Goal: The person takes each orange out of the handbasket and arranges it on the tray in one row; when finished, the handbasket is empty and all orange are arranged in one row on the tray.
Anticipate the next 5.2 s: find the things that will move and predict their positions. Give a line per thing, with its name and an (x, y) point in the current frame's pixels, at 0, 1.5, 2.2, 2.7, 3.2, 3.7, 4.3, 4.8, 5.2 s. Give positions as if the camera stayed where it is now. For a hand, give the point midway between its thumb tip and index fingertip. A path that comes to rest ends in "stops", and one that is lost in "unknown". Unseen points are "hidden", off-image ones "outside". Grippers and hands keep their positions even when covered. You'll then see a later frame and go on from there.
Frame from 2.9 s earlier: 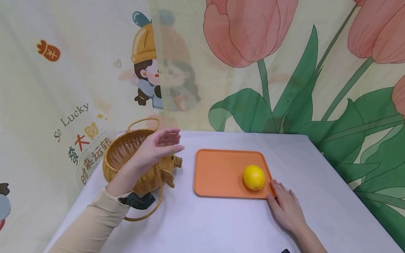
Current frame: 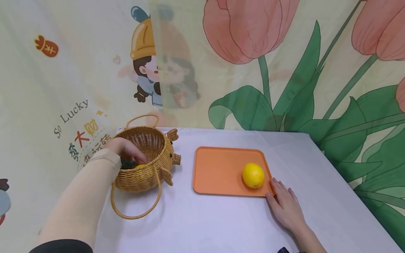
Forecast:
yellow orange: (141, 167) hidden hidden (138, 167) (139, 167) (140, 167) (143, 163) (145, 154) (146, 151)

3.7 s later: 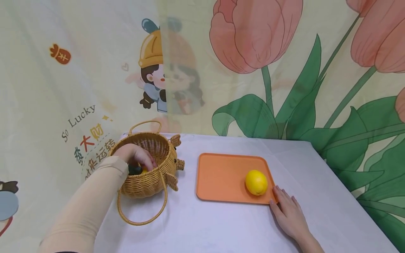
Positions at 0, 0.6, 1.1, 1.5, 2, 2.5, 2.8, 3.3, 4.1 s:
yellow orange: (145, 171) (149, 167) (150, 159) (152, 155) (152, 152) (152, 146) (155, 145) (165, 142) (178, 143)
left hand: (153, 173) (153, 168) (155, 157) (156, 153) (156, 149) (156, 143) (159, 141) (167, 139) (181, 140)

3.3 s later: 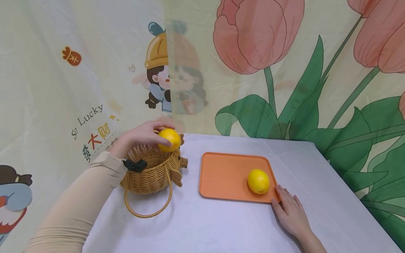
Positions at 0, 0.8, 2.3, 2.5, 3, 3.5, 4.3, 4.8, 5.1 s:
yellow orange: (169, 140) (182, 141) (195, 146) (197, 147) (201, 150) (203, 153) (209, 159) (212, 164) (213, 167)
left hand: (171, 137) (185, 138) (198, 144) (200, 145) (204, 149) (207, 151) (213, 158) (216, 164) (217, 167)

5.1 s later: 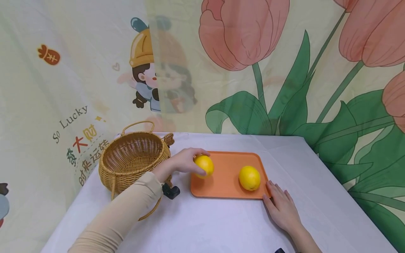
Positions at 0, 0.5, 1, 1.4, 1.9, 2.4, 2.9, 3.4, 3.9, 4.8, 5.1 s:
yellow orange: (203, 167) (205, 168) (208, 168) (210, 170) stops
left hand: (207, 166) (209, 168) (212, 167) (213, 169) stops

